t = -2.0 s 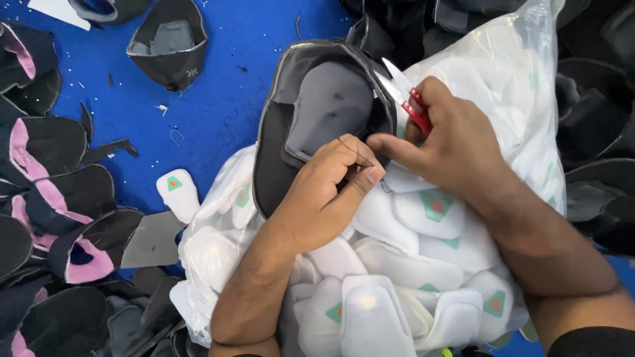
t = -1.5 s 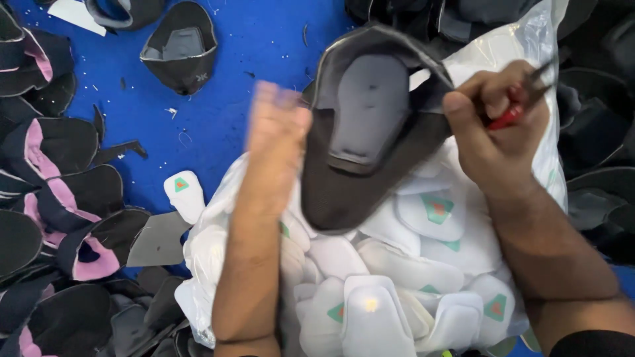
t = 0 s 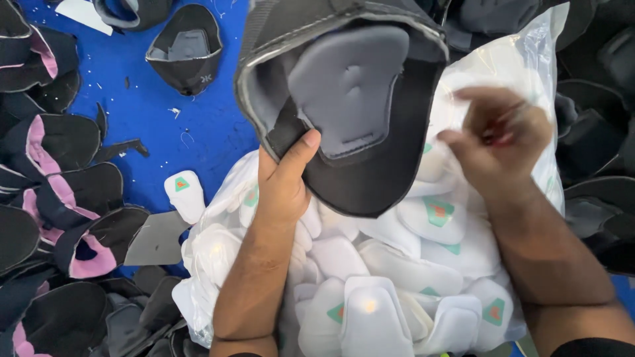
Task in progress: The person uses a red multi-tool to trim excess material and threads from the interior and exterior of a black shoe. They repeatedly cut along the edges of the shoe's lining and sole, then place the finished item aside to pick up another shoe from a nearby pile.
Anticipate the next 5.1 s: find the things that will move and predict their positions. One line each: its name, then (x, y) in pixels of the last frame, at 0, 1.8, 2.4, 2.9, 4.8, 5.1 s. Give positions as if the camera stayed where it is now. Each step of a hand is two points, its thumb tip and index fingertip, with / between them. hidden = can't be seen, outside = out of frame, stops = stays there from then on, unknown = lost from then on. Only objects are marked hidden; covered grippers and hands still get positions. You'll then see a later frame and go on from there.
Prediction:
red thread snips: (501, 124) hidden outside outside hidden (506, 105)
black shoe upper with grey lining: (342, 99) hidden outside outside hidden hidden
left hand: (314, 137)/(312, 100) (374, 150)/(380, 128) (381, 159)/(374, 127) (323, 145)/(303, 147) (593, 63)/outside outside

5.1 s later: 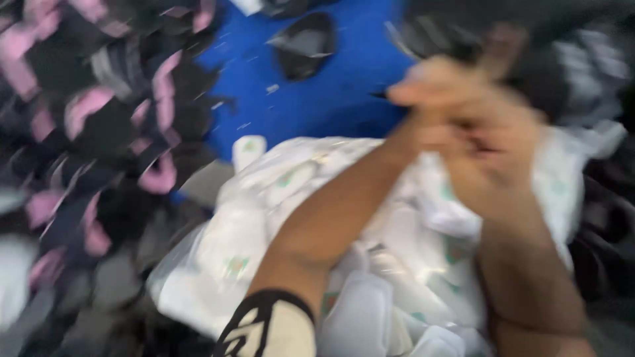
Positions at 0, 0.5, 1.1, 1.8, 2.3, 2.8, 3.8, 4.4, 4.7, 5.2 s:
red thread snips: (478, 144) (503, 36) (448, 82) (446, 73) (434, 82) (503, 32) (504, 44) (482, 72) (576, 39) (460, 77)
black shoe upper with grey lining: (461, 35) (352, 29) (352, 29) (339, 39) (345, 33) (365, 25) (399, 17) (433, 33) outside (322, 2)
left hand: (435, 57)/(423, 26) (349, 39)/(379, 34) (348, 34)/(383, 12) (347, 38)/(376, 17) (354, 37)/(379, 23) (348, 37)/(382, 25) (377, 38)/(417, 31) (402, 40)/(438, 38) (365, 25)/(409, 10) (335, 38)/outside
right hand: (427, 115)/(426, 102) (512, 45)/(500, 52) (429, 93)/(452, 84) (428, 84)/(450, 83) (443, 73)/(446, 102) (515, 42)/(510, 65) (495, 43)/(509, 51) (466, 62)/(482, 58) (551, 34)/(559, 43) (439, 89)/(466, 77)

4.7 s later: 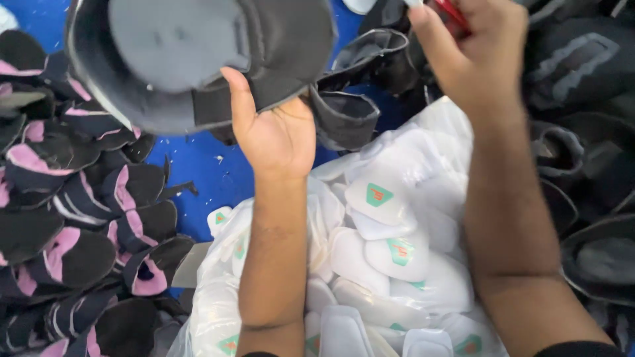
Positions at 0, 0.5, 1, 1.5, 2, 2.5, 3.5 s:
red thread snips: (444, 10) (332, 89) (334, 86) (334, 90) (333, 94) (337, 94) (334, 80)
black shoe upper with grey lining: (203, 50) (188, 62) (190, 77) (200, 84) (202, 87) (199, 86) (209, 78)
left hand: (229, 71)/(269, 40) (212, 90)/(241, 38) (222, 95)/(254, 48) (217, 105)/(242, 58) (217, 100)/(247, 57) (216, 101)/(247, 56) (230, 89)/(265, 53)
right hand: (415, 14)/(432, 17) (317, 107)/(340, 87) (320, 95)/(341, 88) (321, 105)/(353, 101) (319, 109)/(342, 96) (325, 108)/(349, 94) (335, 86)/(346, 98)

